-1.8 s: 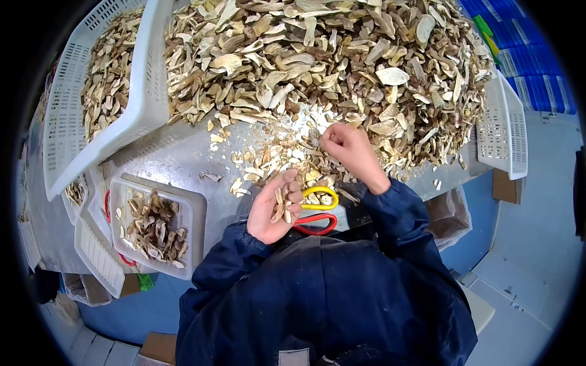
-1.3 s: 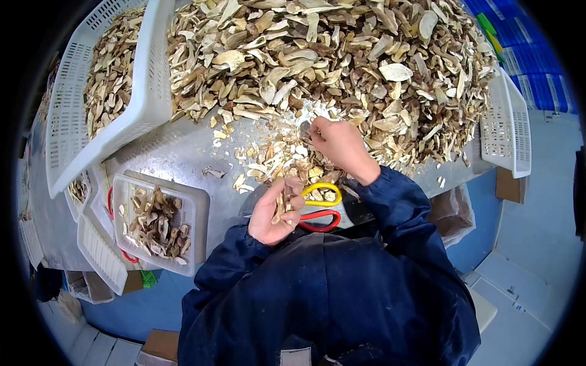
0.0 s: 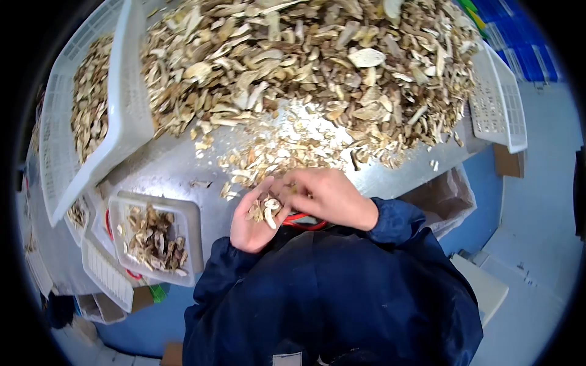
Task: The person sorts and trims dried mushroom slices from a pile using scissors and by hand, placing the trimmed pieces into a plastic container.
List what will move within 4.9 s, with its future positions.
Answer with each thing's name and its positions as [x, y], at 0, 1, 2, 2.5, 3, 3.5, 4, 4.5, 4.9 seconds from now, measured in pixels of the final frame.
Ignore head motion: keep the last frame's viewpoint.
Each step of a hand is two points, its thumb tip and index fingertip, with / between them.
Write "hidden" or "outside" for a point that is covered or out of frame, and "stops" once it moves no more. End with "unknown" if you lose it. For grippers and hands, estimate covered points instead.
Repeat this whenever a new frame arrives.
handful of brown dried mushroom pieces: [266, 210] [312, 201] [299, 194] [315, 204] [315, 202] [320, 201] [318, 208] [314, 195] [290, 193]
left hand: [257, 188]/[271, 176] [315, 179]/[325, 178] [293, 172]/[306, 166] [312, 180]/[328, 182] [312, 179]/[324, 178] [320, 178]/[334, 174] [320, 184]/[333, 182] [322, 179]/[325, 171] [291, 174]/[296, 166]
right hand: [289, 198]/[286, 183] [359, 172]/[357, 163] [338, 136]/[341, 133] [369, 150]/[375, 148] [366, 135]/[364, 126] [362, 174]/[355, 167] [357, 162]/[362, 157] [330, 189]/[338, 186] [336, 138]/[337, 127]

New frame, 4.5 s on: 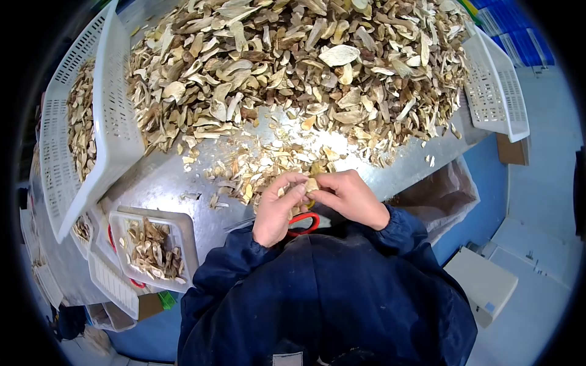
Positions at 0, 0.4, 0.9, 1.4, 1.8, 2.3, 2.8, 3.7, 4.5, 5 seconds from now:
handful of brown dried mushroom pieces: [295, 203] [272, 202] [267, 206] [280, 207] [274, 208] [279, 217] [260, 202] [264, 211] hidden hidden
long pale dried mushroom slice: hidden hidden hidden hidden [297, 161] [291, 163] [283, 192] [279, 189] hidden hidden
left hand: [302, 186]/[305, 177] [271, 183]/[276, 174] [267, 187]/[272, 179] [276, 185]/[290, 181] [270, 189]/[277, 184] [281, 198]/[286, 190] [276, 201]/[274, 193] [275, 196]/[278, 191] [154, 244]/[151, 241] [158, 242]/[141, 232]
right hand: [310, 196]/[320, 192] [318, 142]/[318, 131] [316, 155]/[319, 145] [314, 143]/[313, 129] [302, 162]/[303, 152] [294, 167]/[293, 168] [291, 191]/[290, 186] [289, 188]/[287, 188] [279, 165]/[274, 161] [368, 130]/[362, 123]

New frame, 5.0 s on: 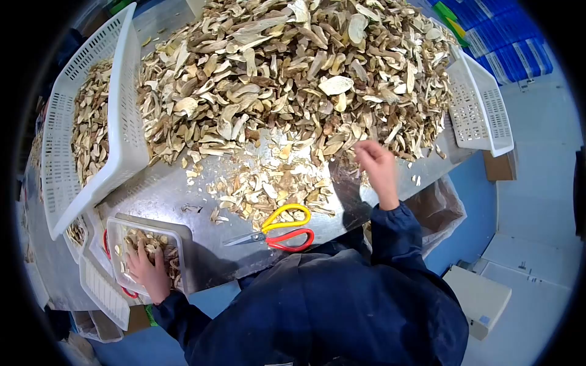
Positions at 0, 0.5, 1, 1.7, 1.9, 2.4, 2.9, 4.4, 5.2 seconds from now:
long pale dried mushroom slice: hidden [346, 199] [277, 217] [278, 211] [284, 213] [277, 211] [284, 212] [278, 211] [283, 200]
small white mushroom piece: hidden hidden hidden [306, 220] [298, 228] [302, 222] [301, 229] [294, 233] hidden
left hand: [156, 252]/[139, 240] [255, 203]/[277, 190] [265, 195]/[281, 185] [275, 211]/[275, 164] [285, 212]/[286, 176] [277, 210]/[281, 207] [276, 204]/[279, 204] [269, 201]/[277, 203] [278, 202]/[276, 195]
right hand: [359, 152]/[354, 146] [331, 163]/[327, 160] [338, 157]/[340, 147] [295, 208]/[291, 207] [288, 215]/[287, 216] [292, 211]/[291, 211] [288, 216]/[287, 214] [283, 215]/[287, 218] [297, 196]/[283, 195]

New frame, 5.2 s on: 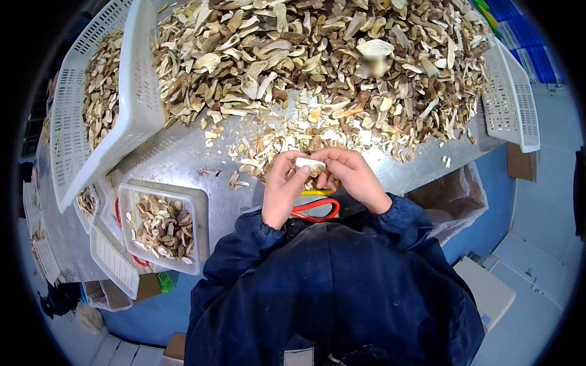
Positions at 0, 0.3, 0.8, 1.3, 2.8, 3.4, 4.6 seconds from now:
long pale dried mushroom slice: [310, 166] [304, 163] [313, 172] [318, 175] hidden hidden hidden
narrow white mushroom slice: hidden hidden hidden hidden hidden [303, 166] [314, 195]
left hand: [305, 167]/[304, 160] [302, 170]/[301, 166] [308, 176]/[309, 178] [309, 180]/[309, 185] [300, 163]/[316, 164] [301, 167]/[313, 157] [315, 209]/[319, 209]
right hand: [326, 163]/[311, 161] [321, 161]/[316, 157] [318, 180]/[317, 177] [312, 175]/[315, 184] [342, 140]/[348, 143] [337, 116]/[346, 115] [319, 185]/[319, 189]

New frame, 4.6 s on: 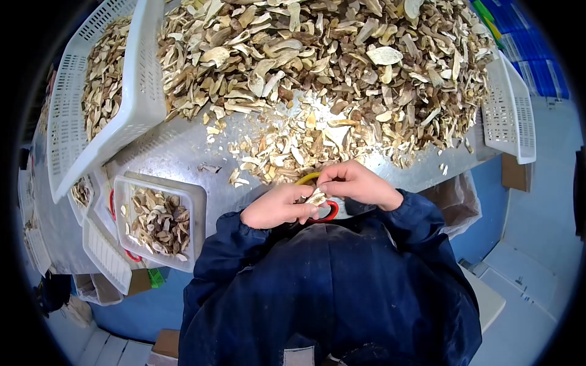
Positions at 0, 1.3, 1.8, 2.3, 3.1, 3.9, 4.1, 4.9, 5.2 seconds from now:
handful of pale dried mushroom pieces: hidden hidden hidden [282, 206] [285, 205] [293, 199] [294, 198] [296, 196] [296, 191]
narrow white mushroom slice: [316, 197] [318, 181] [307, 199] hidden hidden hidden hidden hidden hidden
left hand: [317, 210]/[320, 211] [314, 189]/[313, 186] [306, 200]/[307, 199] [290, 186]/[293, 190] [291, 178]/[297, 185] [293, 173]/[301, 178] [295, 174]/[302, 177] [300, 175]/[307, 176] [298, 169]/[311, 157]
right hand: [322, 187]/[322, 191] [327, 173]/[327, 172] [335, 155]/[330, 167] [321, 153]/[319, 155] [326, 144]/[319, 134] [346, 113]/[345, 107] [344, 112]/[347, 107] [336, 119]/[340, 117] [332, 129]/[332, 130]

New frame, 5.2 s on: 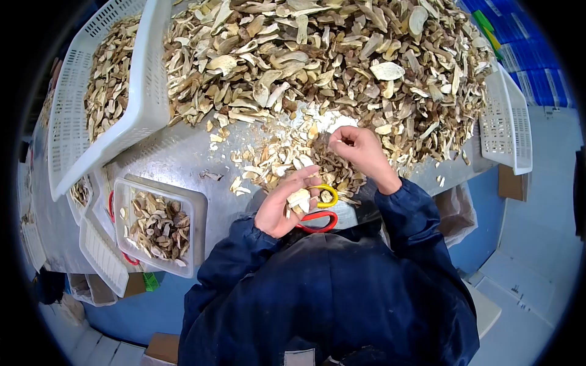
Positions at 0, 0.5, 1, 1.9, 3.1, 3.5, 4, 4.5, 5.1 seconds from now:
handful of pale dried mushroom pieces: [298, 201] [303, 222] [307, 204] [309, 204] [305, 212] [309, 203] [305, 197] [293, 188] [307, 202]
small cream mushroom slice: hidden hidden hidden hidden [338, 140] [322, 186] [321, 185] [313, 179] [317, 183]
left hand: [300, 180]/[313, 169] [310, 201]/[321, 202] [314, 202]/[319, 189] [312, 181]/[325, 174] [306, 188]/[317, 191] [317, 190]/[313, 184] [317, 193]/[311, 188] [306, 185]/[301, 180] [315, 193]/[318, 183]
right hand: [334, 142]/[334, 143] [305, 163]/[308, 153] [325, 198]/[319, 191] [356, 154]/[352, 158] [343, 148]/[347, 150] [328, 189]/[323, 184] [324, 186]/[323, 187] [326, 177]/[320, 176] [319, 186]/[316, 189]

